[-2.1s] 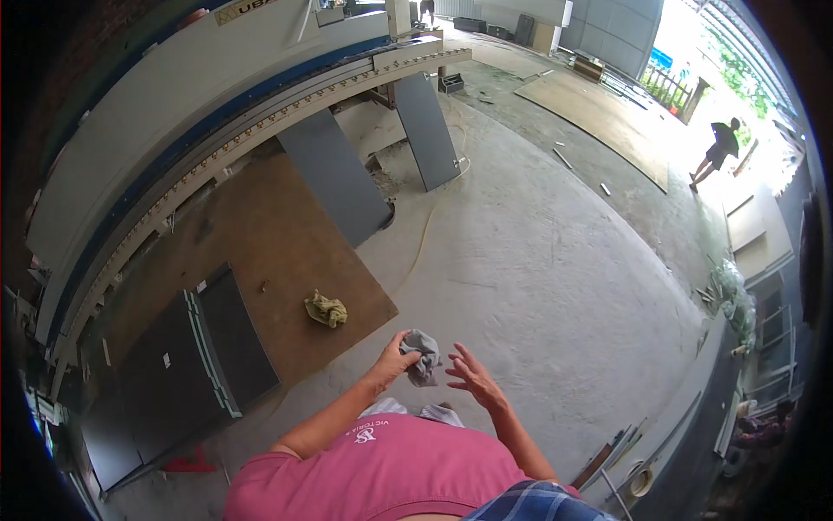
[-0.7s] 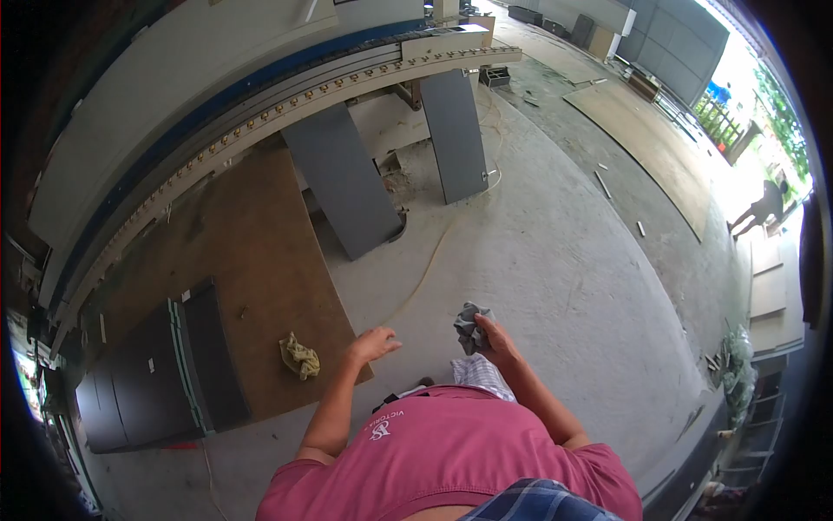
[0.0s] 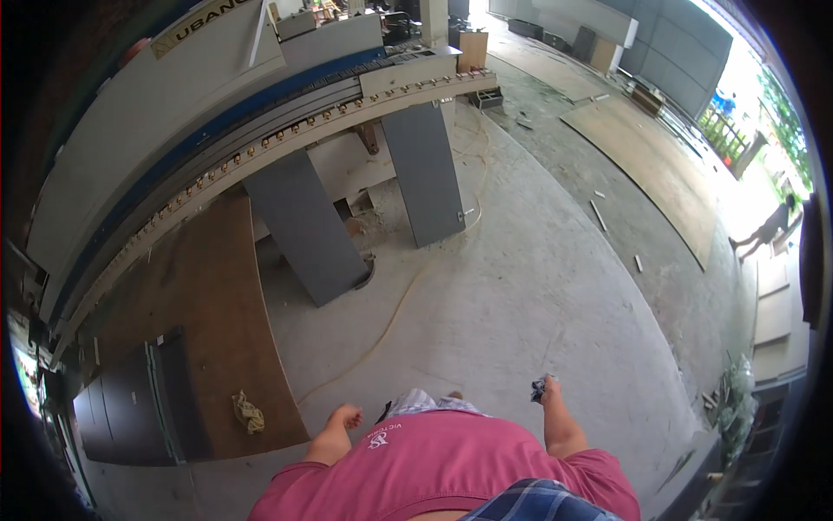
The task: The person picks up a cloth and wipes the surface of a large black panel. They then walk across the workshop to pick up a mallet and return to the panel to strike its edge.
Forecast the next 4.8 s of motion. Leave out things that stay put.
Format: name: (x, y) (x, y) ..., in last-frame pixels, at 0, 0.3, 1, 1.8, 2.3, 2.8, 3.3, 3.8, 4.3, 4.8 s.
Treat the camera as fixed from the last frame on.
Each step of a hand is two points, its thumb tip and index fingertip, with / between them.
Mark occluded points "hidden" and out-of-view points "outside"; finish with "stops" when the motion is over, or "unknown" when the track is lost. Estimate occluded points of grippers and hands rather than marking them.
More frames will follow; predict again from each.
grey cloth: (539, 388) (520, 313) (555, 316) (547, 236) (553, 196) (570, 186) (555, 153) (545, 95) (559, 94) (546, 76)
left hand: (362, 406)/(361, 417) (390, 298)/(393, 311) (373, 303)/(375, 315) (422, 283)/(416, 286) (448, 226)/(445, 233) (510, 167)/(508, 174) (505, 161)/(502, 166) (523, 114)/(520, 117) (525, 103)/(524, 106) (532, 94)/(532, 97)
right hand: (543, 374)/(542, 375) (519, 306)/(526, 299) (552, 312)/(558, 317) (546, 231)/(549, 231) (552, 190)/(555, 195) (568, 182)/(570, 184) (551, 149)/(551, 152) (544, 93)/(542, 94) (557, 92)/(556, 94) (545, 75)/(544, 77)

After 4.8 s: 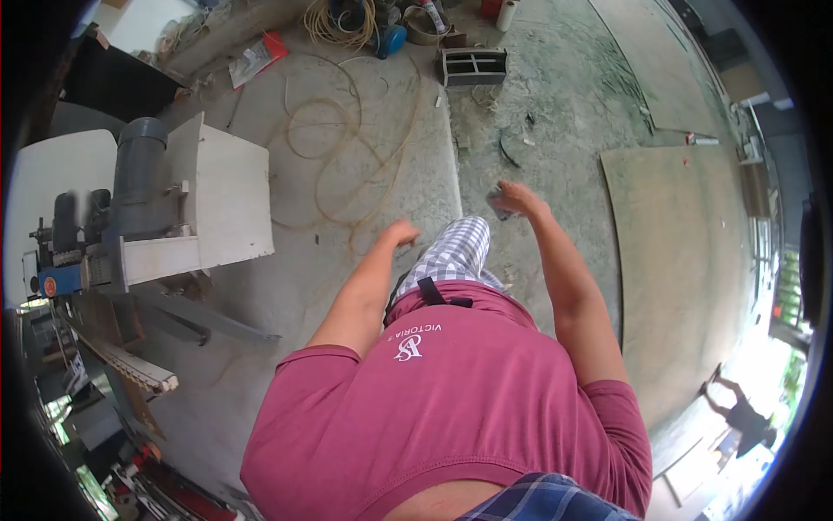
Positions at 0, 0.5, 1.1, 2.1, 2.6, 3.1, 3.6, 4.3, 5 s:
grey cloth: (501, 203) (568, 118) (595, 29) outside outside (602, 47) (621, 119) (555, 300) (415, 447)
yellow-faced mallet with black handle: hidden hidden outside outside outside hidden hidden (454, 221) (336, 393)
left hand: (416, 237)/(412, 245) (472, 151)/(471, 159) (575, 33)/(573, 40) outside outside (606, 43)/(601, 54) (621, 107)/(619, 126) (554, 296)/(555, 300) (414, 444)/(422, 445)
right hand: (496, 202)/(500, 195) (565, 115)/(564, 114) (593, 26)/(591, 28) outside outside outside (587, 3)/outside (456, 228)/(448, 219) (378, 360)/(375, 349)

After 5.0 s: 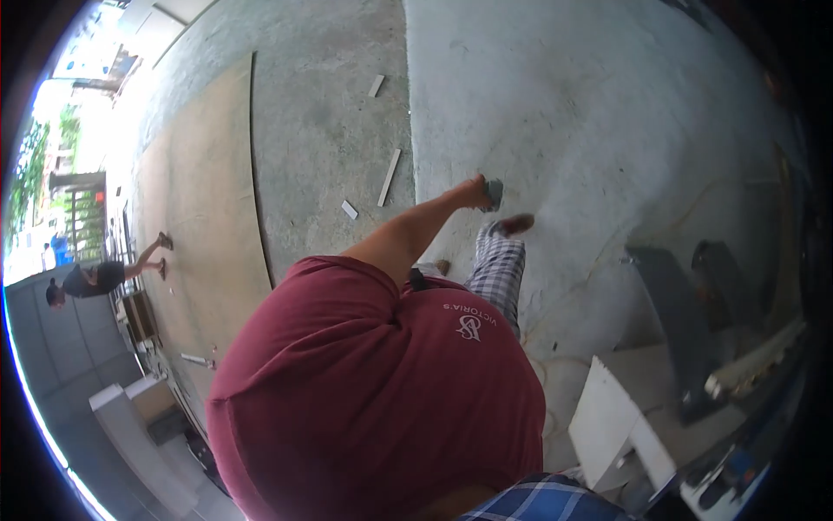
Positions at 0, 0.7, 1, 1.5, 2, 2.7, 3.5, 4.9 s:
grey cloth: (492, 194) (545, 97) (570, 38) (656, 33) (685, 32) hidden (762, 84) hidden
yellow-faced mallet with black handle: (564, 321) (689, 159) (712, 104) (742, 105) hidden hidden hidden hidden
left hand: (492, 206)/(482, 192) (549, 106)/(539, 97) (578, 43)/(562, 37) (660, 37)/(649, 28) (692, 38)/(683, 32) unknown
right hand: (514, 320)/(514, 329) (684, 149)/(685, 158) (710, 102)/(708, 106) (733, 101)/(731, 104) (772, 105)/(771, 108) unknown

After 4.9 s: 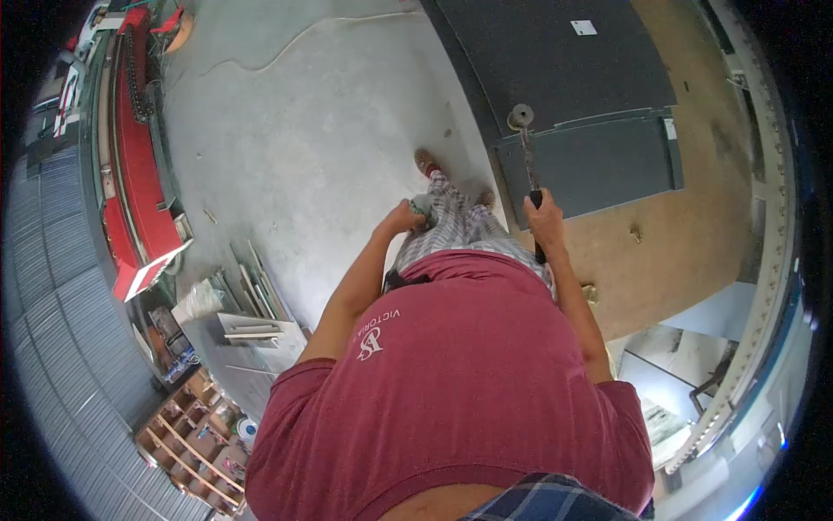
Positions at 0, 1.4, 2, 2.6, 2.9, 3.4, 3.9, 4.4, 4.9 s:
grey cloth: (420, 208) (424, 225) (429, 225) (425, 232) (426, 235) (430, 232) (434, 223) (407, 187) (352, 154)
yellow-faced mallet with black handle: (531, 173) (592, 152) (590, 156) (663, 127) (669, 123) (667, 127) (661, 136) (545, 142) (472, 59)
left hand: (423, 221)/(413, 208) (430, 237)/(415, 225) (433, 237)/(419, 223) (431, 244)/(416, 233) (434, 249)/(417, 238) (436, 249)/(416, 233) (436, 238)/(418, 226) (411, 200)/(396, 181) (351, 165)/(342, 159)
right hand: (526, 197)/(536, 193) (582, 168)/(587, 173) (578, 176)/(586, 177) (649, 135)/(655, 141) (655, 131)/(658, 138) (654, 133)/(655, 143) (648, 143)/(645, 152) (533, 169)/(538, 170) (465, 82)/(472, 85)

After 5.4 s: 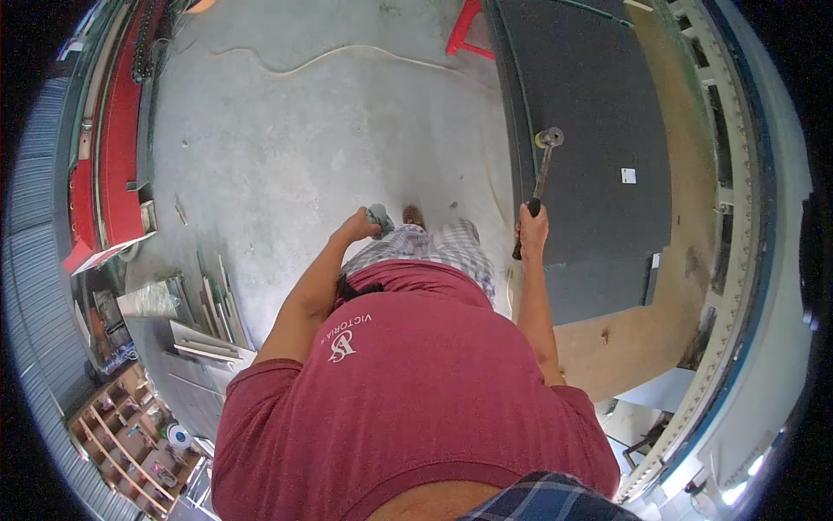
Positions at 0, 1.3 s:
grey cloth: (379, 218) (363, 91)
yellow-faced mallet with black handle: (539, 186) (528, 66)
left hand: (373, 234)/(367, 216) (363, 95)/(353, 91)
right hand: (523, 204)/(526, 208) (519, 80)/(525, 88)

